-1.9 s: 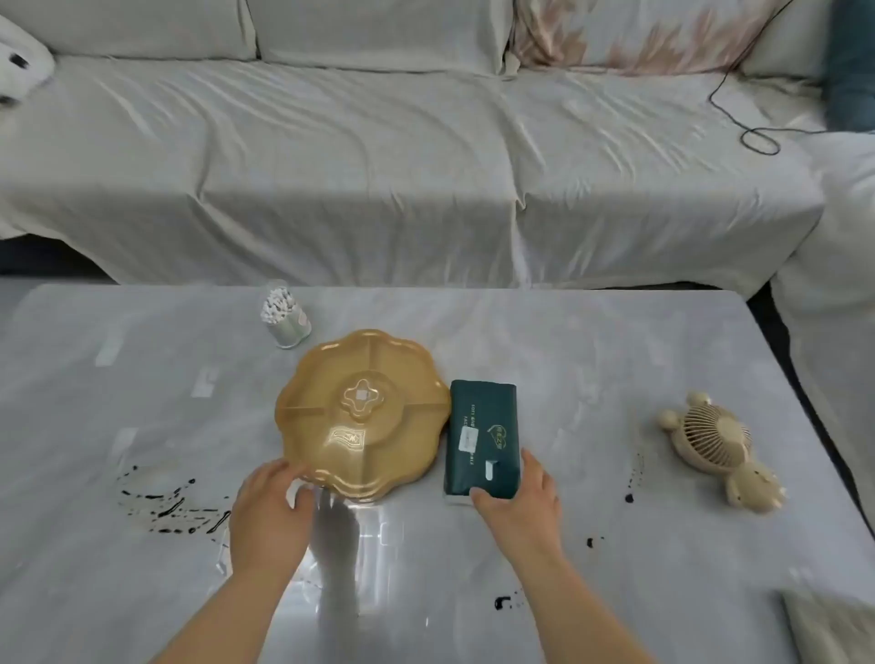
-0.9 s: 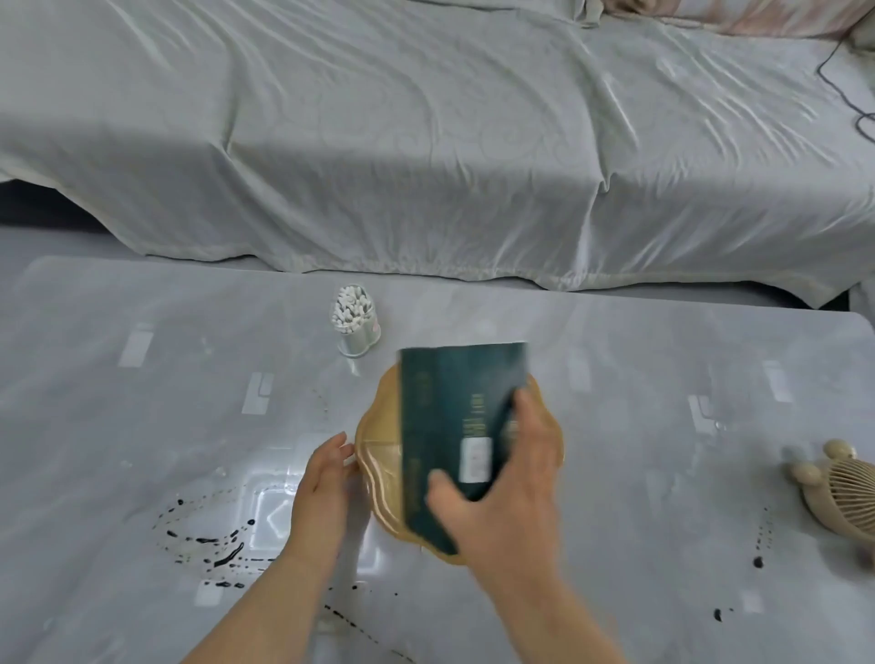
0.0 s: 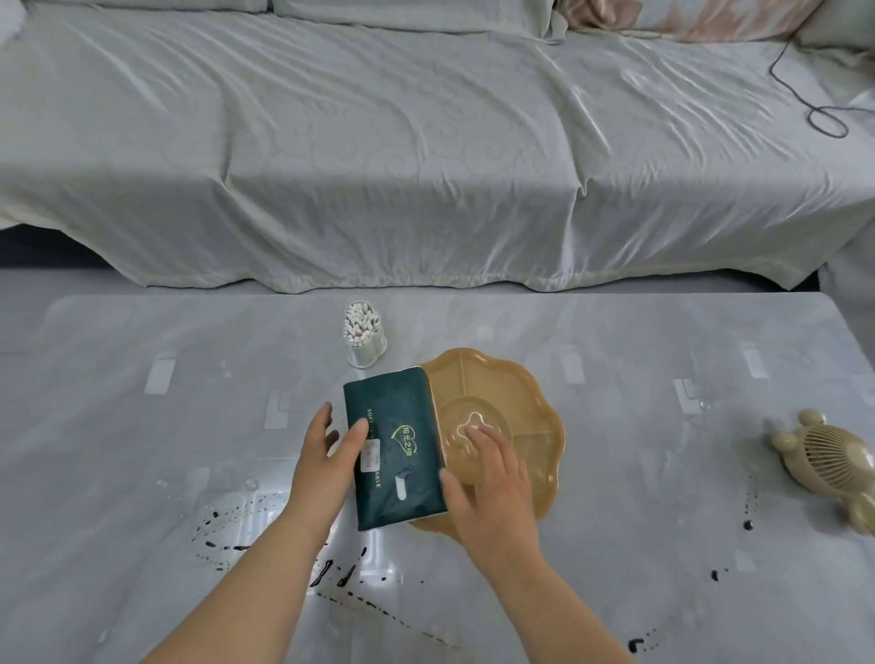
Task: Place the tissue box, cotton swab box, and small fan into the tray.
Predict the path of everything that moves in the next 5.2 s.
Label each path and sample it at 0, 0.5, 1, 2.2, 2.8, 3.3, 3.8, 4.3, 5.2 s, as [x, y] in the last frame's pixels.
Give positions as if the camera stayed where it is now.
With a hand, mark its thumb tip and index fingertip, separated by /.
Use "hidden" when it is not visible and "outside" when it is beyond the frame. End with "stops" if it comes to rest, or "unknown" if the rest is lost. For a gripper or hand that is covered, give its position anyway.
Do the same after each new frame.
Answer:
clear cotton swab box: [364, 334] [364, 334] [364, 334] [364, 334] [364, 334] [365, 328] [361, 331] [344, 321] [489, 443]
small beige bear-shaped fan: [835, 468] [835, 468] [835, 468] [753, 433] [517, 398] [519, 397] [519, 397] [519, 398] [528, 399]
left hand: [363, 416]/[334, 393] [571, 513]/[583, 498] [854, 547]/[803, 526] [769, 413]/[714, 395] [364, 311]/[358, 290] [389, 335]/[337, 289] [385, 349]/[359, 321] [365, 340]/[344, 324] [528, 461]/[465, 416]
right hand: [438, 465]/[459, 417] [747, 572]/[758, 540] outside [745, 475]/[760, 419] [514, 431]/[533, 385] [509, 422]/[532, 372] [513, 429]/[530, 371] [508, 430]/[531, 372] [524, 425]/[548, 383]

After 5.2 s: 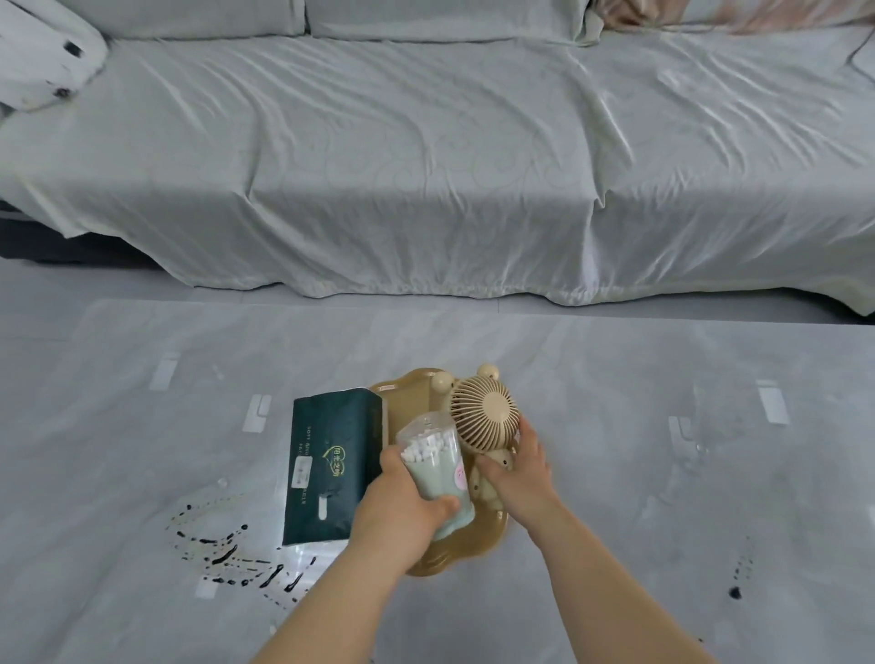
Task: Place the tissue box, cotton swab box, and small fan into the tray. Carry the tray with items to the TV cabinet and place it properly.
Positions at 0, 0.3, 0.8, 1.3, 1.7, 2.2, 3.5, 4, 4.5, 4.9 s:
amber flower-shaped tray: [417, 459] [417, 459] [417, 459] [417, 459] [423, 485] [428, 490] outside hidden hidden hidden
dark green tissue pack: [332, 465] [332, 465] [332, 465] [339, 461] [336, 466] [345, 471] outside hidden hidden hidden
clear cotton swab box: [436, 470] [430, 450] [419, 445] [411, 451] [415, 451] [423, 454] outside hidden hidden hidden
left hand: [457, 496]/[406, 441] [442, 460]/[392, 408] [414, 461]/[382, 411] [321, 420]/[294, 392] [329, 454]/[338, 458] [336, 453]/[353, 451] unknown
right hand: [471, 455]/[510, 412] [482, 451]/[503, 415] [486, 447]/[502, 419] [488, 447]/[500, 425] [482, 444]/[490, 420] [473, 454]/[480, 434] unknown

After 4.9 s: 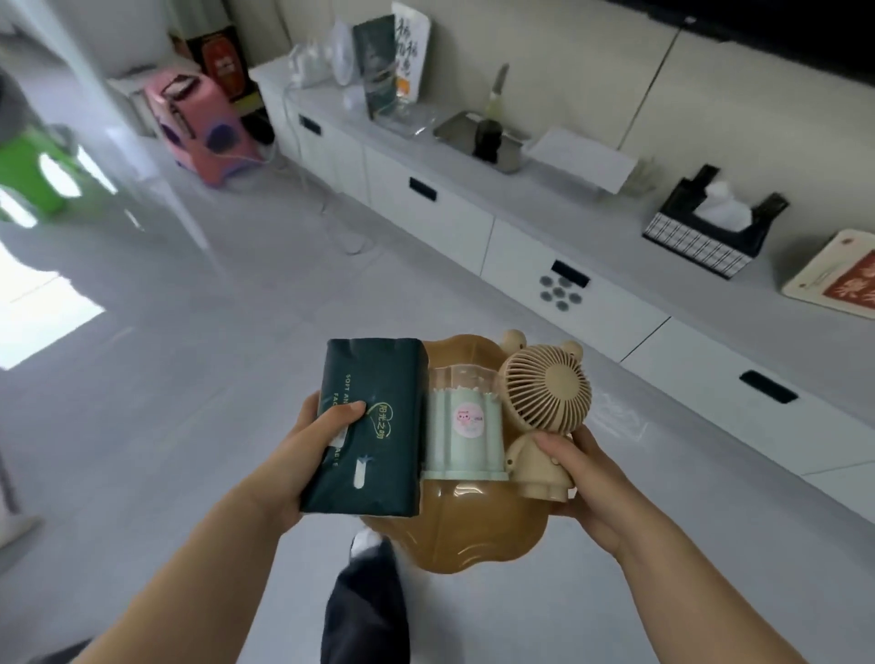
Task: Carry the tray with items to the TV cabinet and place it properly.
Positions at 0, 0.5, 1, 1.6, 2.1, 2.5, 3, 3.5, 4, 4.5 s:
amber flower-shaped tray: [461, 468] [489, 201] [485, 139] [463, 139] [472, 133] [523, 166] [585, 208] [592, 210] [593, 209] [598, 187]
dark green tissue pack: [366, 426] [448, 106] [457, 90] [444, 98] [454, 90] [506, 122] [568, 168] [578, 168] stops
clear cotton swab box: [465, 423] [497, 177] [491, 126] [466, 136] [476, 131] [527, 163] [591, 203] [599, 203] [599, 202] [605, 183]
small beige bear-shaped fan: [543, 409] [551, 200] [527, 135] [496, 153] [506, 153] [558, 185] [622, 222] [628, 225] stops
left hand: [359, 407]/[353, 397] [437, 158]/[434, 166] [440, 135]/[438, 138] [443, 128]/[438, 134] [447, 122]/[447, 129] [494, 154]/[493, 157] [560, 188]/[552, 189] [566, 189]/[559, 194] [566, 177]/[557, 194] [561, 183]/[557, 196]
right hand: [530, 430]/[533, 416] [537, 208]/[540, 209] [520, 137]/[524, 140] [485, 157]/[493, 154] [495, 158]/[503, 154] [545, 191]/[553, 186] [609, 225]/[614, 223] [614, 225]/[620, 229] [619, 222]/[628, 235] [622, 223]/[641, 232]

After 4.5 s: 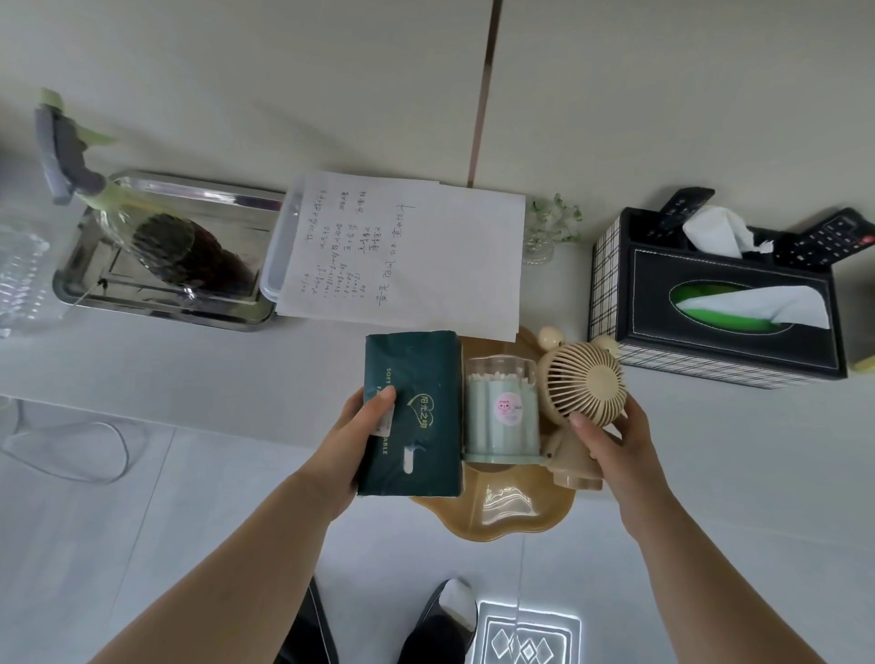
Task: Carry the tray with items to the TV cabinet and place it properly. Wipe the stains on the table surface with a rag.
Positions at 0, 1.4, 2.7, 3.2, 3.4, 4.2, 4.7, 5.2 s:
amber flower-shaped tray: [492, 449] [530, 452] hidden hidden hidden hidden hidden hidden
dark green tissue pack: [412, 413] [442, 420] outside hidden hidden hidden hidden hidden
clear cotton swab box: [502, 411] [525, 415] outside hidden hidden hidden hidden hidden
small beige bear-shaped fan: [582, 401] [647, 430] hidden hidden hidden hidden hidden hidden
left hand: [388, 385]/[397, 387] [405, 398]/[398, 389] unknown
right hand: [566, 413]/[605, 384] [657, 466]/[668, 423] outside unknown

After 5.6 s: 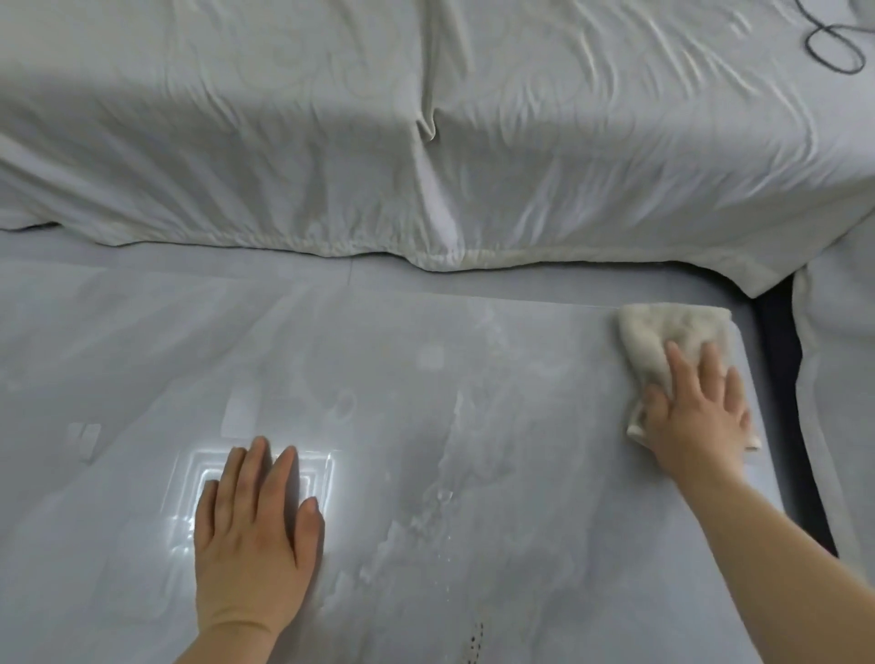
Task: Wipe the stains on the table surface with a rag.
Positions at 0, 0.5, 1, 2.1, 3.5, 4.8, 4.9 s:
folded beige rag: [682, 370] [552, 375] [519, 449] [483, 568] outside outside outside
left hand: [309, 498]/[288, 468] [309, 496]/[282, 455] [310, 501]/[280, 447] [302, 495]/[284, 441] outside/[268, 579] outside outside
right hand: [647, 383]/[664, 341] [547, 406]/[538, 347] [542, 520]/[507, 463] outside/[468, 615] outside outside outside

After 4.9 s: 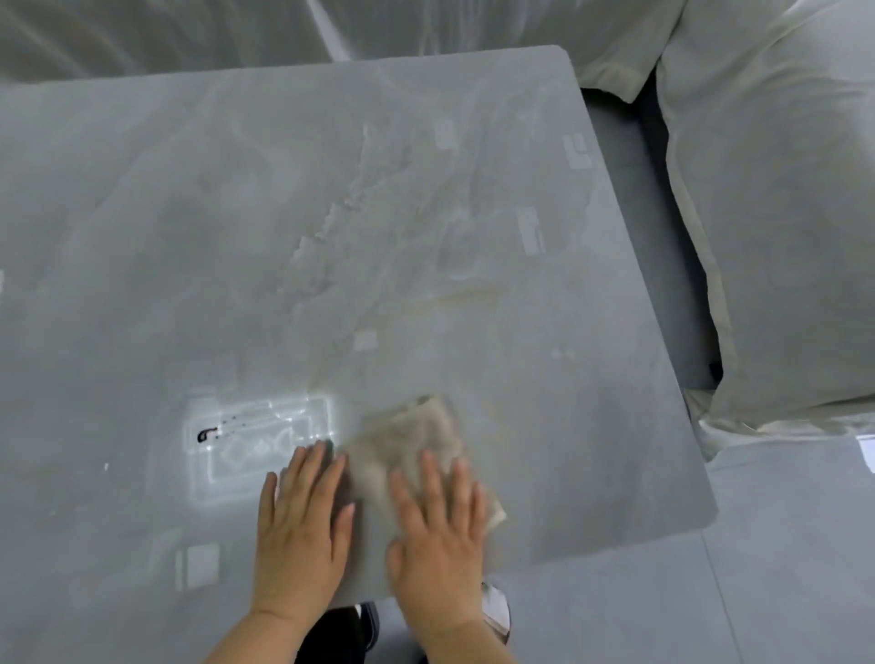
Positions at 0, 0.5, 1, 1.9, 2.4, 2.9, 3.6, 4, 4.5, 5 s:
folded beige rag: [420, 465] [518, 447] [543, 385] [533, 275] [538, 362] [509, 425] [392, 442] [134, 485] [132, 503] [96, 565]
left hand: [355, 485]/[345, 465] [350, 506]/[329, 471] [339, 498]/[319, 468] [329, 496]/[309, 469] [330, 497]/[312, 469] [235, 519]/[242, 490] [17, 532]/[22, 509] [15, 534]/[25, 509] outside/[17, 508] outside
right hand: [401, 538]/[392, 471] [474, 488]/[493, 434] [511, 421]/[524, 372] [516, 310]/[521, 261] [521, 410]/[525, 364] [494, 493]/[501, 434] [345, 482]/[399, 437] [134, 553]/[149, 495] [131, 582]/[140, 529] [64, 659]/[72, 583]

